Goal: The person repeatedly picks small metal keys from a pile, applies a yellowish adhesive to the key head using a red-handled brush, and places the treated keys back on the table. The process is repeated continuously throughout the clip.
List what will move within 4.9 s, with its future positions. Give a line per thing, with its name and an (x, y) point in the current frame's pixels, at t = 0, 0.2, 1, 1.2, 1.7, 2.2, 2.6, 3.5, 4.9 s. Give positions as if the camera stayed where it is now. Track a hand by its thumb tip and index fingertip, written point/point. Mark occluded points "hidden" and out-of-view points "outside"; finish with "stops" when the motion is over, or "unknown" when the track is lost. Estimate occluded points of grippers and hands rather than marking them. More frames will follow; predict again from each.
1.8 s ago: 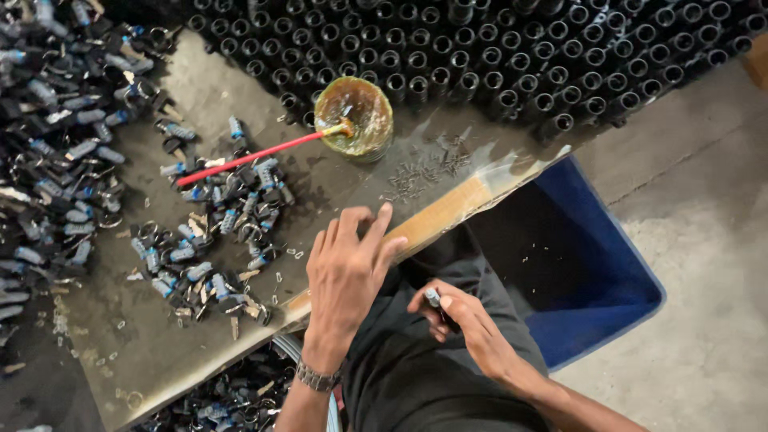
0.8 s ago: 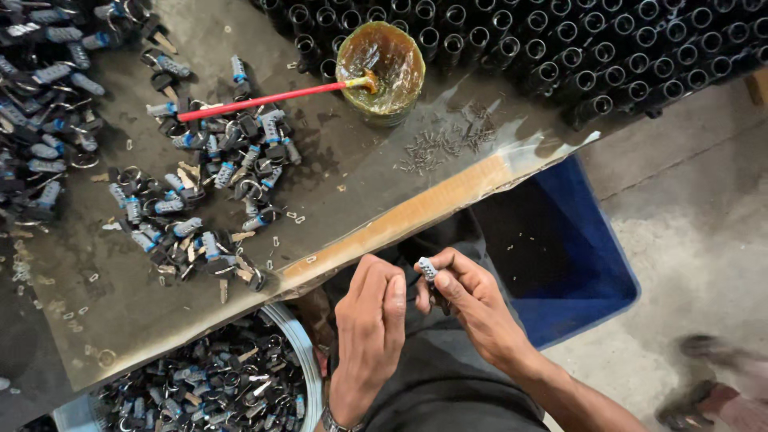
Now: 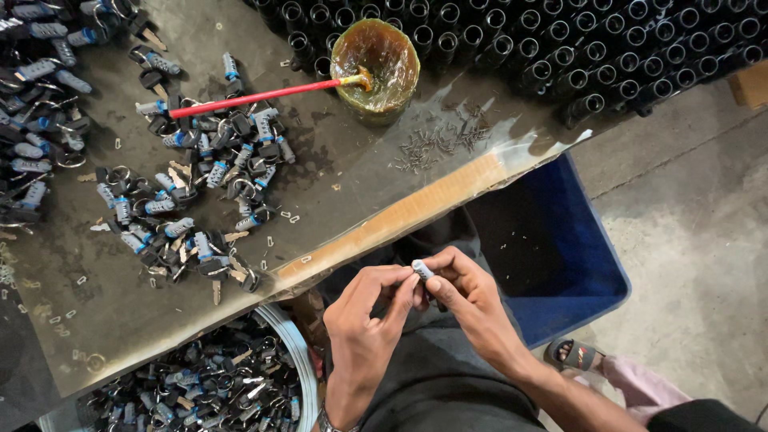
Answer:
red-handled brush: (270, 96) (270, 96) (259, 86) (224, 153) (307, 285) (298, 280) (308, 282) (245, 70) (245, 70)
left hand: (411, 279)/(404, 270) (413, 284)/(406, 275) (240, 73)/(236, 61) (193, 162)/(199, 154) (266, 295)/(275, 284) (262, 288)/(270, 280) (269, 291)/(276, 285) (161, 273)/(152, 258) (387, 208)/(400, 176)
right hand: (431, 280)/(423, 274) (432, 283)/(426, 269) (429, 285)/(418, 280) (431, 277)/(424, 271) (431, 273)/(422, 275) (429, 273)/(423, 275) (425, 272)/(421, 273) (436, 290)/(414, 262) (404, 287)/(391, 288)

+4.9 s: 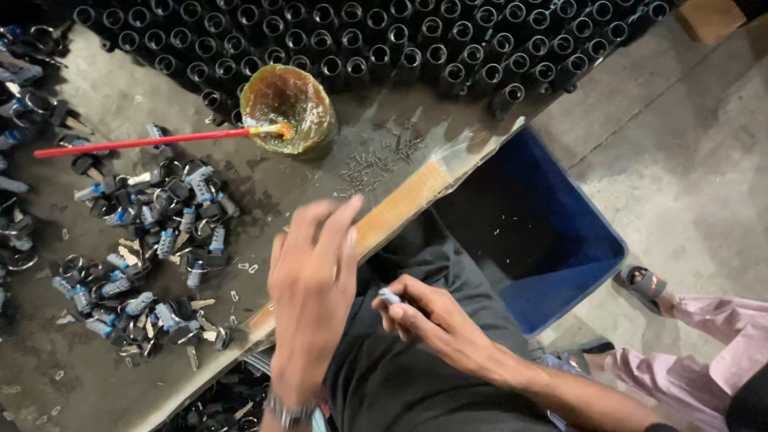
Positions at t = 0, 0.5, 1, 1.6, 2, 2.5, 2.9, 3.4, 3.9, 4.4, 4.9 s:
red-handled brush: (163, 142) (163, 142) (163, 142) (163, 142) (163, 142) (163, 142) (163, 142) (163, 142) (163, 142) (163, 142) (113, 176)
lock cylinder with keys: (391, 299) (395, 300) (395, 299) (392, 280) (391, 303) (402, 310) (406, 306) (400, 311) (398, 311) (411, 323) (410, 301)
left hand: (351, 236)/(354, 203) (323, 236)/(336, 199) (335, 245)/(338, 219) (340, 253)/(337, 237) (344, 318)/(336, 315) (371, 315)/(367, 317) (378, 321)/(369, 314) (385, 319)/(374, 310) (387, 319)/(376, 309) (372, 307)/(376, 306) (114, 153)/(120, 143)
right hand: (391, 306)/(380, 310) (396, 307)/(384, 309) (396, 305)/(384, 308) (396, 288)/(384, 289) (399, 314)/(393, 304) (407, 322)/(411, 308) (417, 297)/(393, 306) (415, 303)/(401, 314) (415, 305)/(404, 314) (420, 314)/(410, 318) (422, 310)/(413, 297)

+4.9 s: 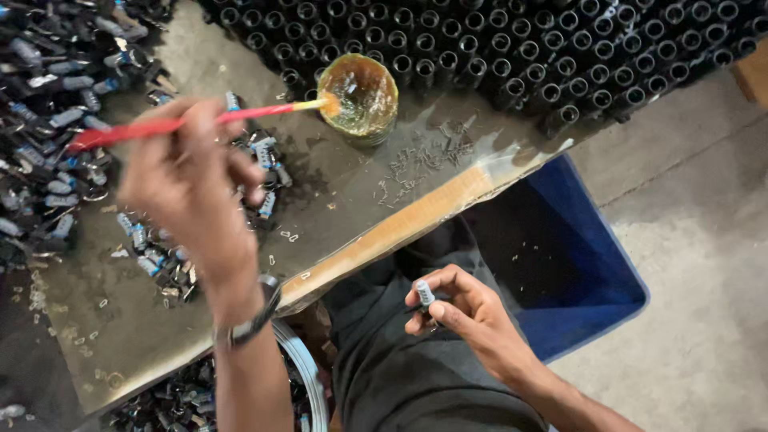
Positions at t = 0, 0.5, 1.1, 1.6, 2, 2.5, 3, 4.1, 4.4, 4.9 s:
red-handled brush: (206, 121) (305, 317) (309, 322) (257, 282) (260, 101) stops
lock cylinder with keys: (426, 298) (414, 292) (413, 295) (410, 291) (405, 293) hidden hidden hidden hidden hidden
lock cylinder with keys: hidden hidden hidden hidden hidden hidden (243, 247) (431, 299) (421, 292) (412, 298)
left hand: (204, 104)/(207, 98) (287, 324)/(290, 314) (295, 327)/(297, 319) (243, 289)/(244, 285) (214, 210)/(211, 207) (222, 295)/(208, 284) (259, 232)/(243, 230) (409, 244)/(389, 205) (384, 262)/(384, 249) (386, 310)/(381, 297)
right hand: (436, 307)/(429, 295) (426, 294)/(422, 288) (424, 297)/(420, 290) (425, 295)/(418, 290) (429, 307)/(404, 281) (335, 413)/(301, 387) (398, 340)/(377, 327) (443, 298)/(418, 309) (427, 304)/(415, 295) (423, 306)/(410, 302)

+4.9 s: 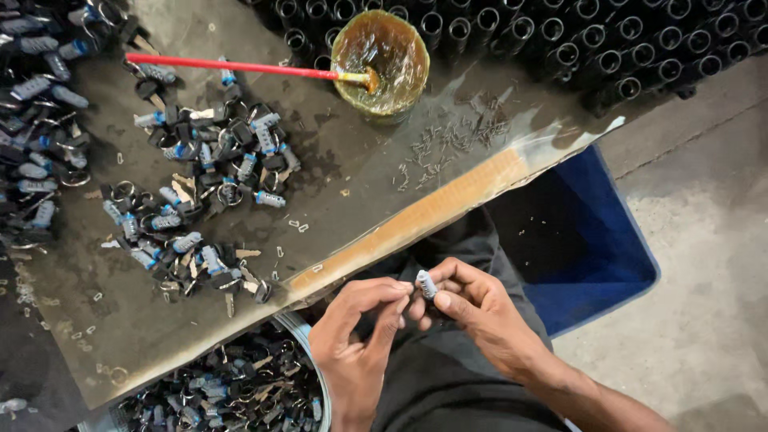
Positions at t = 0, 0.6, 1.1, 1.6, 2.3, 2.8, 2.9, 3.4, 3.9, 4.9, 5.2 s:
red-handled brush: (252, 68) (252, 68) (252, 68) (252, 68) (252, 68) (291, 269) (302, 288) (313, 312) (302, 319) (249, 103) (262, 79)
lock cylinder with keys: (427, 287) (430, 306) (426, 308) (428, 306) (436, 291) (423, 273) (421, 275) (424, 274) (422, 279) (434, 279) (405, 287)
left hand: (401, 302)/(397, 289) (412, 313)/(403, 303) (413, 313)/(405, 303) (417, 316)/(409, 307) (246, 91)/(245, 80) (242, 270)/(246, 265) (256, 291)/(258, 282) (277, 313)/(282, 306) (270, 314)/(274, 306) (226, 122)/(212, 117) (190, 279)/(201, 276)
right hand: (440, 296)/(425, 290) (435, 321)/(446, 304) (439, 332)/(444, 311) (445, 324)/(442, 310) (440, 308)/(440, 286) (433, 291)/(434, 274) (431, 294)/(431, 278) (432, 292)/(436, 279) (427, 299)/(431, 282) (443, 296)/(439, 280) (422, 305)/(402, 283)

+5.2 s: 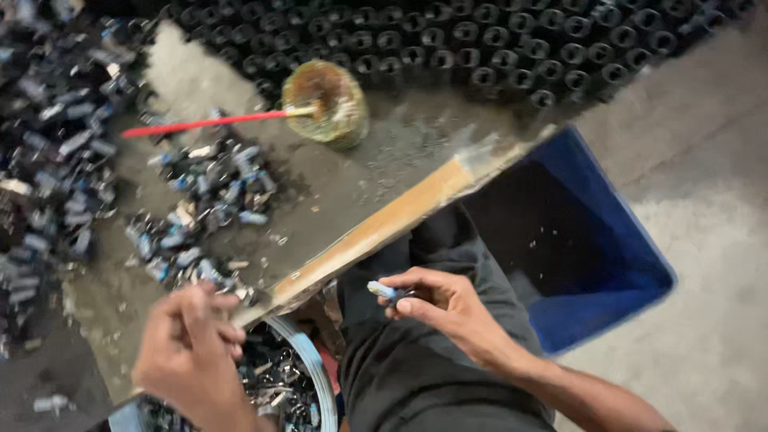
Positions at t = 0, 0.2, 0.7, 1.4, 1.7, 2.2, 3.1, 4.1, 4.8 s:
lock cylinder with keys: (386, 292) (319, 346) hidden hidden hidden hidden hidden hidden hidden
lock cylinder with keys: (251, 295) (251, 295) (260, 297) (345, 298) (366, 296) hidden hidden hidden hidden
lock cylinder with keys: hidden hidden hidden hidden hidden hidden (227, 265) (428, 293) (427, 259)
left hand: (194, 288)/(206, 287) (148, 397)/(159, 389) (280, 296)/(261, 279) (344, 301)/(336, 289) (370, 301)/(366, 281) (99, 98)/(139, 93) (245, 252)/(236, 235) (382, 233)/(376, 209) (374, 265)/(369, 255)
right hand: (402, 307)/(385, 288) (333, 368)/(313, 339) (366, 350)/(350, 331) (370, 306)/(359, 280) (387, 289)/(379, 289) (425, 275)/(423, 277) (410, 301)/(407, 300) (418, 298)/(412, 309) (405, 268)/(401, 270)

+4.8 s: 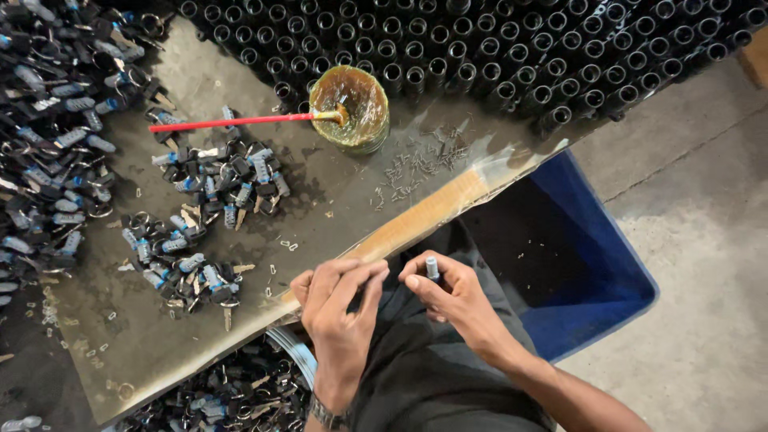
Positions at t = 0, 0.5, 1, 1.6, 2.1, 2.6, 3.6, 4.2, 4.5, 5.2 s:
red-handled brush: (247, 121) (247, 121) (247, 121) (247, 121) (247, 121) (247, 121) (271, 119) (257, 126) (267, 152) (303, 313)
lock cylinder with keys: (433, 271) (440, 269) (442, 269) (448, 260) (425, 296) (428, 296) (433, 291) (421, 284) stops
left hand: (382, 276)/(378, 265) (399, 288)/(390, 283) (388, 281)/(381, 277) (365, 290)/(365, 290) (409, 306)/(401, 297) (413, 305)/(402, 300) (263, 110)/(268, 105) (250, 106)/(256, 102) (261, 134)/(268, 131) (283, 321)/(290, 312)
right hand: (411, 280)/(406, 282) (414, 282)/(409, 282) (411, 274)/(411, 268) (451, 251)/(410, 248) (433, 309)/(431, 297) (434, 310)/(435, 292) (444, 297)/(429, 281) (435, 293)/(419, 275) (437, 291)/(421, 274) (432, 286)/(429, 278)

